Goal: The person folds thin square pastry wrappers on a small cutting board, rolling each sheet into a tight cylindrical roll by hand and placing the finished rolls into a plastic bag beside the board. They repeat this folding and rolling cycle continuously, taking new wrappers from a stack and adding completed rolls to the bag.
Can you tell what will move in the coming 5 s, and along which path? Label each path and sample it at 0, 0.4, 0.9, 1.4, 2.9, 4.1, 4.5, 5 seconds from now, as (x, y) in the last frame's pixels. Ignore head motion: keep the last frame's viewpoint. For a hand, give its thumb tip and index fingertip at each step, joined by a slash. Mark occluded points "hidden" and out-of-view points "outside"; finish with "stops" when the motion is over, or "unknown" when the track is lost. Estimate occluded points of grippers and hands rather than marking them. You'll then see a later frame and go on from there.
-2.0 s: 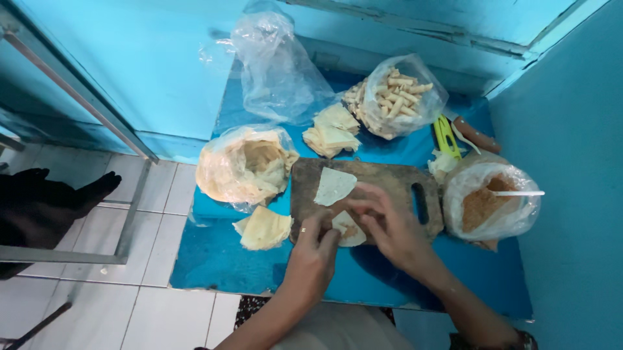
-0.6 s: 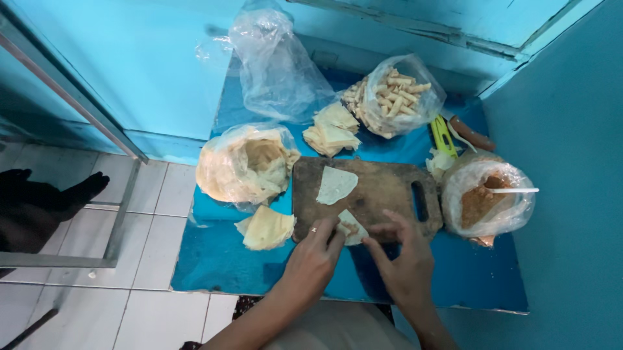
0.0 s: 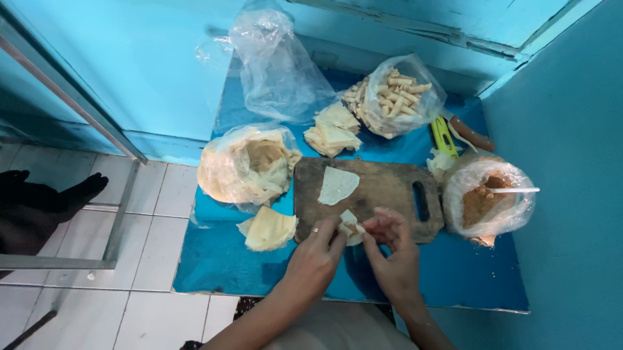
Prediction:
thin pastry wrapper: (350, 228) (348, 229) (346, 220) (339, 217) (336, 223) (336, 209) (336, 210) hidden
left hand: (337, 249)/(342, 234) (333, 253)/(340, 234) (339, 230)/(337, 221) (329, 229)/(329, 221) (334, 236)/(333, 230) (307, 197)/(311, 176) (297, 210)/(308, 189) (329, 197)/(328, 185)
right hand: (365, 235)/(378, 210) (362, 235)/(366, 217) (356, 227)/(360, 210) (349, 229)/(349, 209) (342, 236)/(348, 227) (343, 200)/(347, 197) (343, 214)/(337, 195) (439, 98)/(446, 68)

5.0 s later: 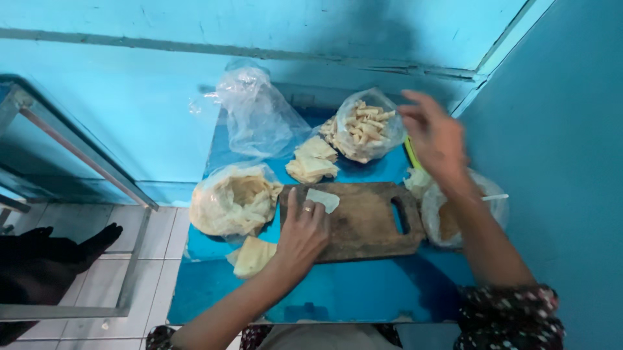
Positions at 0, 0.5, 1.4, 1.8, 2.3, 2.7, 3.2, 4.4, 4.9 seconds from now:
thin pastry wrapper: (323, 200) (334, 245) (335, 244) (322, 242) (332, 242) (330, 244) (327, 245) (335, 244) (335, 244)
left hand: (321, 223)/(319, 212) (313, 259)/(316, 247) (318, 247)/(306, 239) (316, 248)/(307, 246) (315, 247)/(304, 241) (310, 253)/(304, 247) (305, 251)/(297, 246) (321, 255)/(316, 250) (320, 255)/(324, 243)
right hand: (409, 121)/(410, 94) (437, 229)/(434, 210) (408, 220)/(414, 202) (328, 249)/(329, 237) (362, 246)/(356, 233) (447, 208)/(470, 189) (444, 233)/(445, 210) (364, 244)/(366, 226) (354, 250)/(358, 229)

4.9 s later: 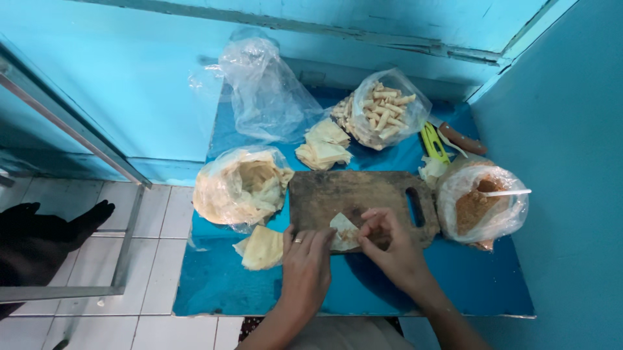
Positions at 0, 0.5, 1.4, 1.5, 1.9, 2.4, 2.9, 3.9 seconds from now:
left hand: (327, 243)/(331, 231) (328, 246)/(333, 227) (332, 245)/(336, 227) (333, 245)/(337, 228) (331, 245)/(335, 228) (333, 245)/(337, 230) (334, 245)/(337, 234) (334, 231)/(330, 219)
right hand: (361, 238)/(365, 217) (364, 237)/(370, 216) (364, 233)/(369, 210) (366, 232)/(371, 208) (368, 240)/(374, 212) (365, 232)/(374, 209) (359, 236)/(363, 214) (341, 230)/(346, 210)

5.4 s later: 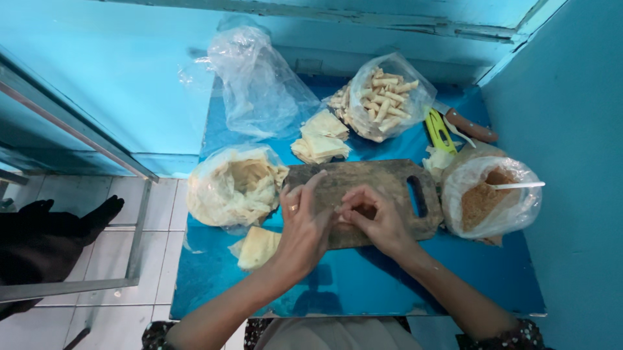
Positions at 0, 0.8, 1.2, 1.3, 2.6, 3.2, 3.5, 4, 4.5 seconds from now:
stack of pastry wrappers: (321, 143) (321, 143) (321, 143) (321, 143) (426, 192) (379, 289) (386, 267) (376, 199) (333, 220)
left hand: (333, 219)/(333, 212) (299, 193)/(310, 168) (308, 200)/(315, 179) (313, 203)/(319, 182) (307, 205)/(315, 181) (330, 245)/(324, 202) (323, 244)/(324, 197) (351, 228)/(348, 195) (299, 199)/(345, 205)
right hand: (345, 212)/(346, 200) (354, 184)/(353, 152) (399, 118)/(409, 89) (413, 95)/(418, 55) (415, 191)/(426, 158) (390, 276)/(388, 236) (393, 270)/(399, 235) (377, 199)/(388, 154) (351, 234)/(338, 212)

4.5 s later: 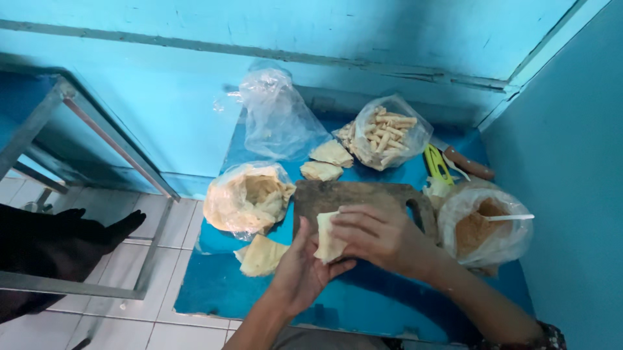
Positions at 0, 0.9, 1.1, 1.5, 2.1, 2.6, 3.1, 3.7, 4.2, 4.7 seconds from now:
stack of pastry wrappers: (331, 236) (317, 257) (317, 257) (314, 262) (321, 268) (346, 239) (349, 229) (336, 241) (335, 243) (324, 250)
left hand: (303, 218)/(346, 227) (312, 254)/(299, 245) (313, 253)/(302, 243) (308, 259)/(299, 248) (316, 264)/(307, 254) (343, 237)/(332, 216) (338, 237)/(352, 225) (328, 259)/(332, 247) (333, 261)/(330, 241) (309, 254)/(310, 242)
right hand: (349, 254)/(337, 231) (378, 197)/(374, 188) (397, 185)/(382, 178) (403, 179)/(395, 169) (418, 112)/(416, 101) (366, 278)/(340, 255) (362, 246)/(360, 225) (349, 253)/(345, 242) (357, 250)/(353, 246) (376, 220)/(370, 215)

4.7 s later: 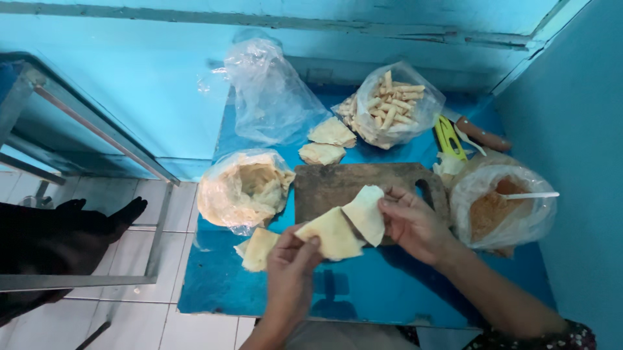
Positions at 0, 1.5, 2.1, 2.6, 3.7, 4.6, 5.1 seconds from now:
stack of pastry wrappers: (330, 235) (271, 242) stops
thin pastry wrapper: (367, 213) (334, 227) (346, 227) (357, 232) (338, 239) (354, 238) (346, 237)
left hand: (314, 239)/(315, 226) (314, 236)/(336, 226) (339, 248)/(346, 227) (328, 248)/(326, 227) (303, 229)/(354, 225) (325, 241)/(360, 229) (347, 252)/(344, 243)
right hand: (383, 201)/(376, 196) (352, 245)/(351, 241) (358, 241)/(359, 232) (380, 226)/(380, 212) (344, 268)/(345, 252) (364, 236)/(363, 218) (364, 243)/(368, 221)

